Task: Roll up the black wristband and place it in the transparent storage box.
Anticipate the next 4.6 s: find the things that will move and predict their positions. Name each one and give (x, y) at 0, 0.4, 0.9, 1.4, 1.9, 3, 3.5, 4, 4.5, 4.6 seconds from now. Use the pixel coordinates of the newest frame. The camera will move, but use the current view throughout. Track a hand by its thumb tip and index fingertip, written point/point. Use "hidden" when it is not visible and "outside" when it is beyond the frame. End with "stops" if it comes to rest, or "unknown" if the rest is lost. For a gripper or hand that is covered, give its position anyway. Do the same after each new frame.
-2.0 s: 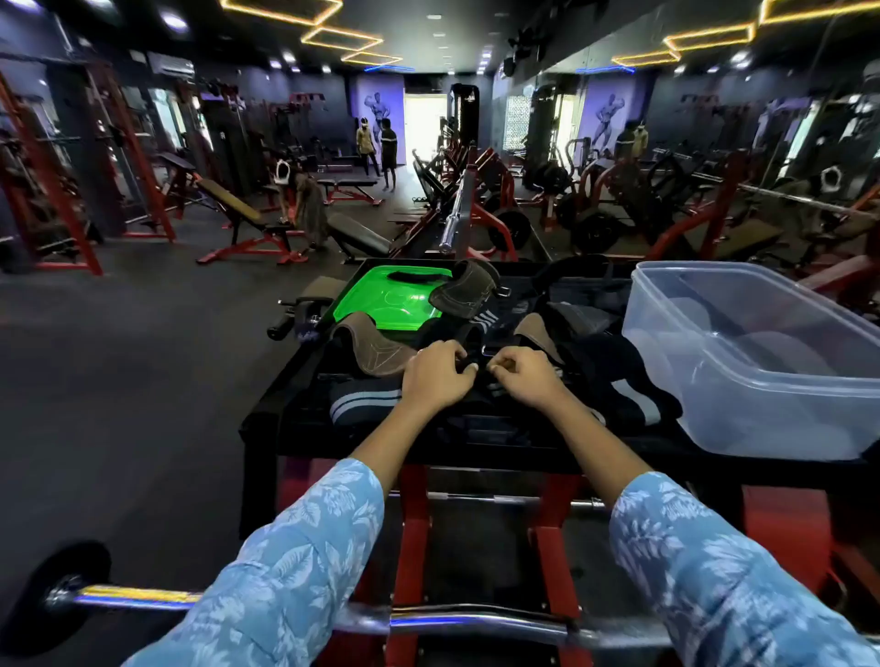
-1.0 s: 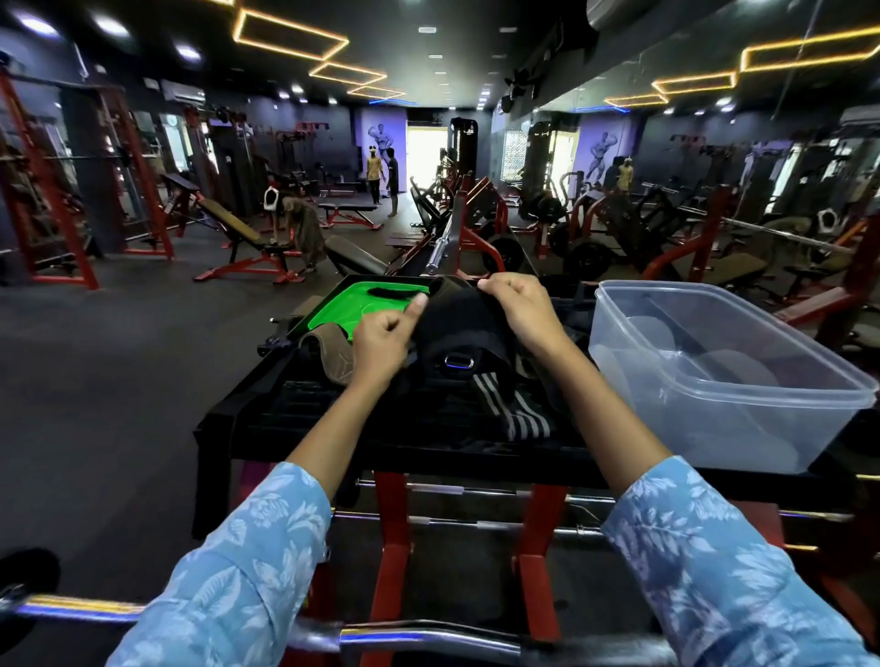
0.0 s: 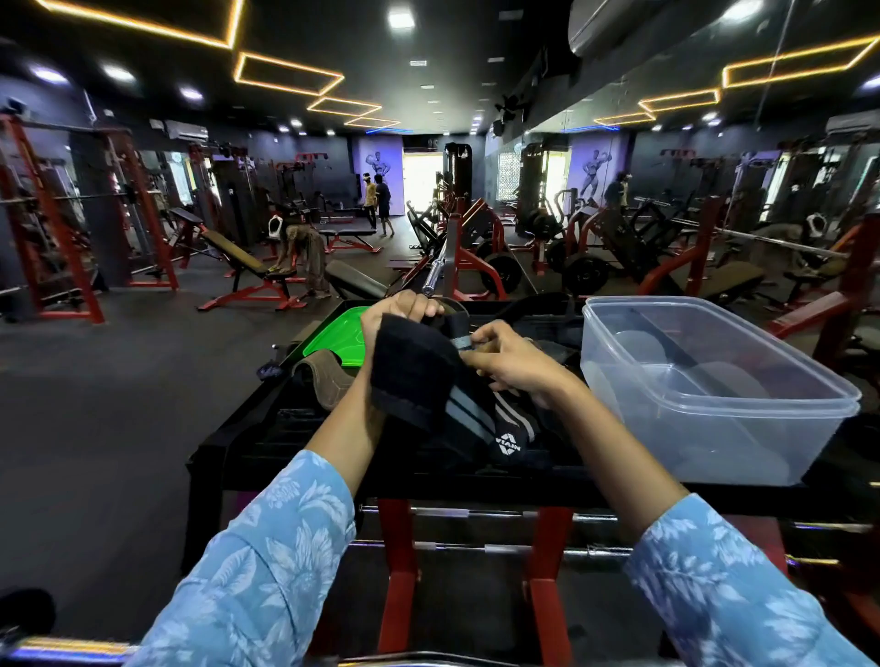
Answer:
black wristband with grey stripes: (437, 382) (470, 348) (432, 373) (410, 364) (441, 407) (443, 403) (443, 404) (443, 408) (449, 403) (448, 399)
left hand: (406, 348)/(413, 350) (439, 368)/(451, 315) (413, 323)/(418, 305) (403, 319)/(406, 316) (428, 320)/(439, 316) (436, 319)/(440, 320) (437, 319)/(439, 315) (437, 317)/(440, 327) (438, 325)/(437, 322) (439, 320)/(439, 317)
right hand: (451, 350)/(468, 352) (462, 295)/(496, 283) (439, 374)/(449, 361) (387, 388)/(422, 369) (448, 309)/(446, 309) (446, 315)/(443, 313) (444, 311)/(442, 324) (445, 324)/(447, 322) (447, 319)/(449, 326) (450, 312)/(452, 319)

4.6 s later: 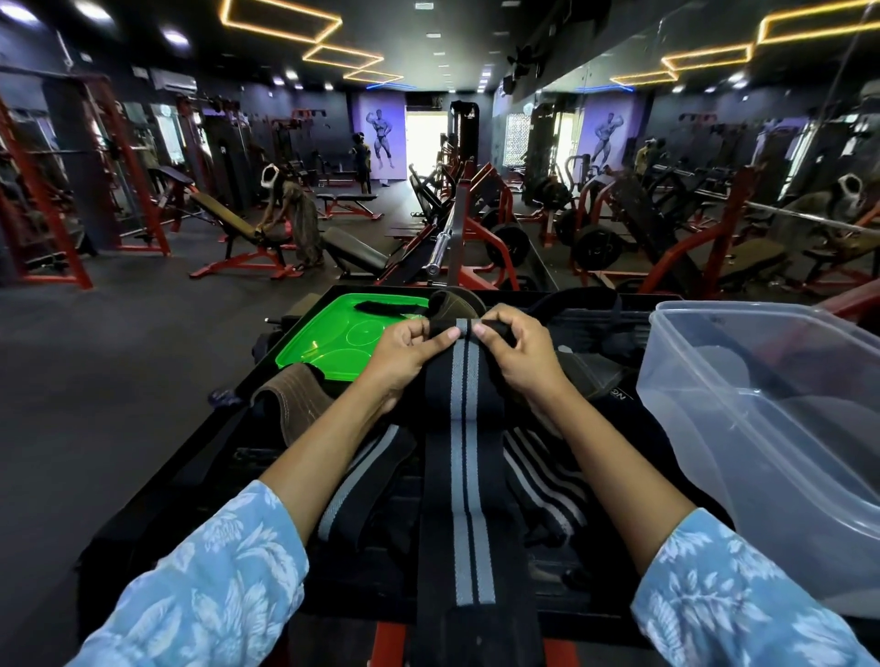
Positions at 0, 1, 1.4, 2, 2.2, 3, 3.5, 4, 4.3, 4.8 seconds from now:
black wristband with grey stripes: (467, 447) (487, 326) (474, 336) (458, 357) (457, 362) (450, 350) (461, 365) (451, 349) (440, 345) (450, 358)
left hand: (457, 334)/(458, 331) (474, 291)/(480, 289) (448, 293)/(457, 280) (415, 277)/(489, 316) (405, 272)/(476, 320) (420, 297)/(460, 310) (416, 290)/(467, 315) (410, 284)/(442, 325) (396, 286)/(433, 315) (395, 276)/(437, 330)
right hand: (473, 324)/(474, 333) (492, 293)/(491, 300) (473, 305)/(477, 304) (426, 330)/(433, 309) (422, 339)/(443, 322) (445, 320)/(465, 315) (438, 348)/(427, 320) (432, 333)/(442, 320) (427, 337)/(450, 322) (426, 352)/(432, 324)

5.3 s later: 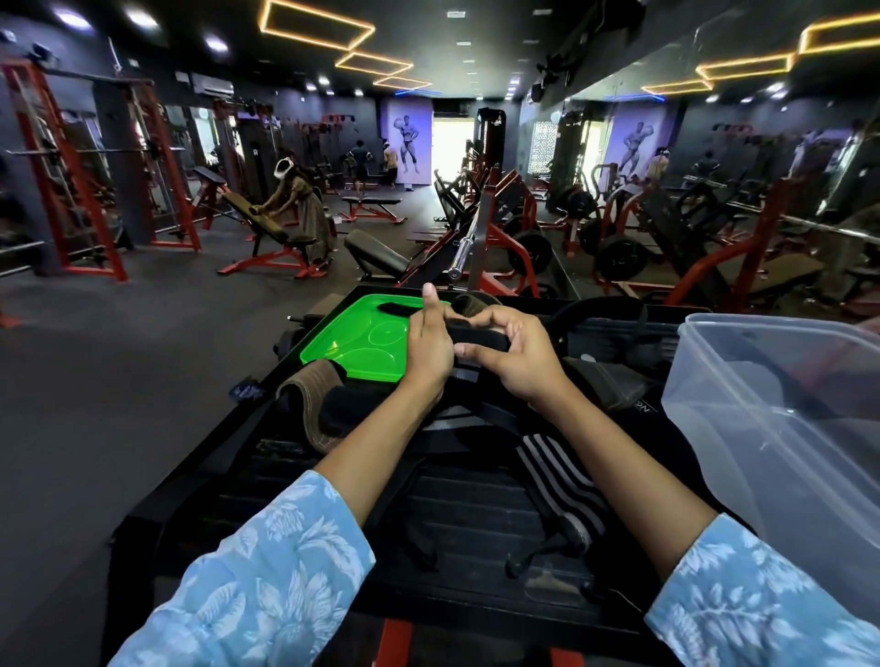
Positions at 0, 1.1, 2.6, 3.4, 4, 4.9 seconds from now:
left hand: (424, 283)/(460, 326) (447, 295)/(498, 329) (455, 304)/(499, 334) (448, 297)/(486, 321) (437, 283)/(492, 315) (438, 284)/(478, 328)
right hand: (452, 352)/(464, 336) (454, 360)/(470, 341) (459, 351)/(479, 344) (469, 343)/(508, 334) (462, 351)/(456, 314) (456, 348)/(483, 328)

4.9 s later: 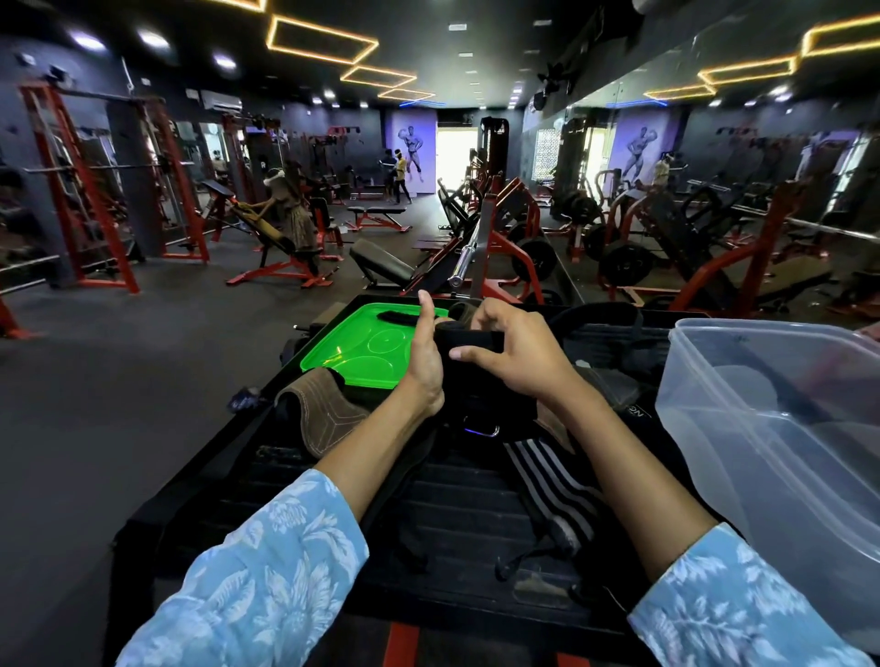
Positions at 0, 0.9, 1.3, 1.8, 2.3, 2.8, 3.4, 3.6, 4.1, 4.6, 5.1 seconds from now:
left hand: (429, 292)/(469, 334) (416, 291)/(478, 323) (425, 298)/(482, 321) (423, 299)/(477, 330) (417, 293)/(477, 324) (434, 310)/(471, 336) (432, 306)/(477, 336) (455, 308)/(493, 337) (438, 297)/(481, 334) (432, 295)/(467, 333) (417, 293)/(475, 325)
right hand: (446, 354)/(472, 334) (438, 352)/(464, 341) (445, 353)/(467, 344) (444, 362)/(454, 336) (438, 355)/(471, 334) (449, 365)/(468, 341) (442, 362)/(469, 339) (442, 355)/(476, 336) (445, 366)/(469, 342) (443, 359)/(464, 343) (442, 348)/(483, 359)

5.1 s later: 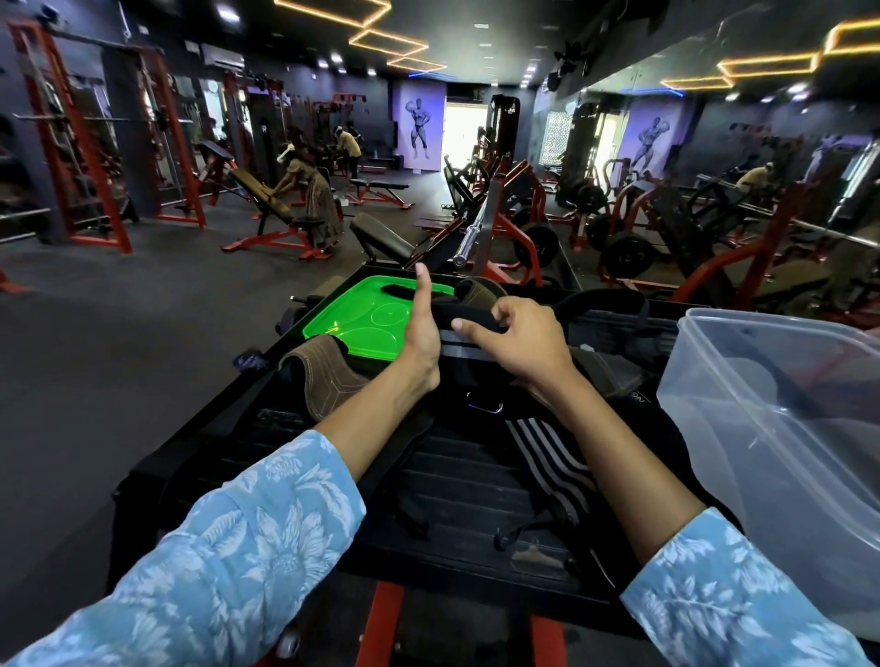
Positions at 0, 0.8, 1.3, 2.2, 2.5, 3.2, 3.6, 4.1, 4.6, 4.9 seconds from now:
black wristband with grey stripes: (467, 341) (470, 343) (472, 342) (477, 325) (480, 320) (474, 330) (457, 328) (443, 314) (456, 324) (453, 328)
left hand: (430, 263)/(485, 301) (449, 270)/(506, 315) (438, 275)/(481, 316) (475, 301)/(485, 305) (472, 293)/(484, 306) (481, 270)/(491, 304) (447, 270)/(448, 302) (428, 255)/(443, 310) (441, 273)/(470, 304) (434, 276)/(471, 305)
right hand: (453, 321)/(492, 334) (455, 329)/(463, 324) (443, 320)/(463, 320) (487, 275)/(497, 313) (480, 319)/(508, 314) (459, 327)/(486, 322) (473, 315)/(481, 291) (431, 350)/(453, 299) (443, 331)/(461, 299) (458, 313)/(443, 338)

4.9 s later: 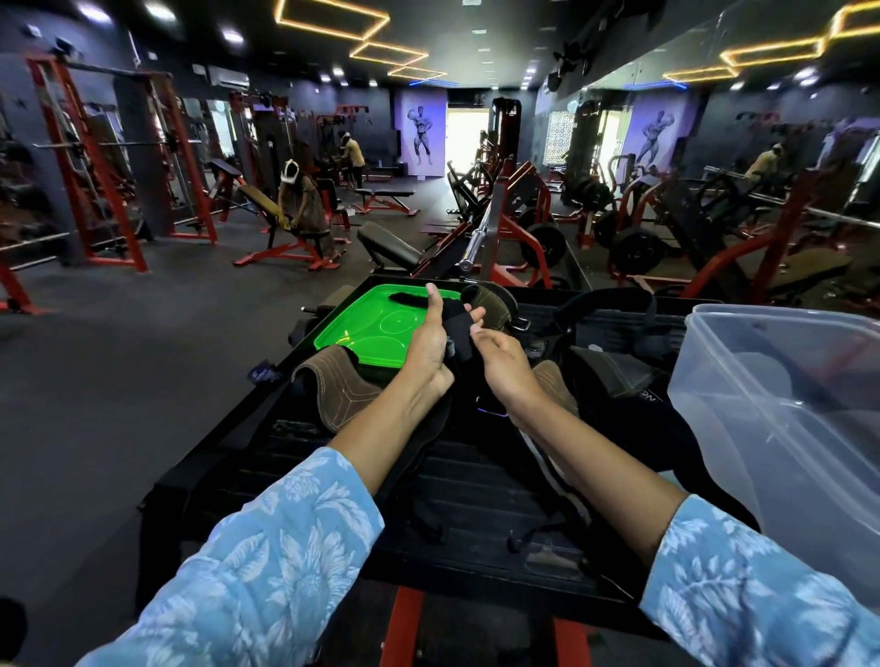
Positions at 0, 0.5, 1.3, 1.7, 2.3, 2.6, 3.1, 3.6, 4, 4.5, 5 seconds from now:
black wristband with grey stripes: (459, 334) (485, 317) (485, 361) (529, 377) (579, 369) (589, 353) (620, 364) (650, 359) (615, 360) (633, 364) (625, 362)
left hand: (438, 284)/(477, 310) (479, 285)/(487, 301) (488, 354)/(488, 353) (535, 358)/(555, 363) (585, 357)/(590, 340) (606, 349)/(580, 327) (633, 361)/(639, 360) (660, 360)/(637, 345) (649, 390)/(602, 368) (676, 423)/(641, 363) (673, 406)/(627, 359)
right hand: (464, 320)/(450, 345) (476, 288)/(466, 291) (486, 303)/(498, 302) (516, 379)/(555, 308) (625, 366)/(626, 389) (593, 387)/(620, 341) (591, 395)/(643, 329) (636, 393)/(625, 356) (658, 378)/(649, 342) (659, 360)/(670, 343) (700, 357)/(674, 385)

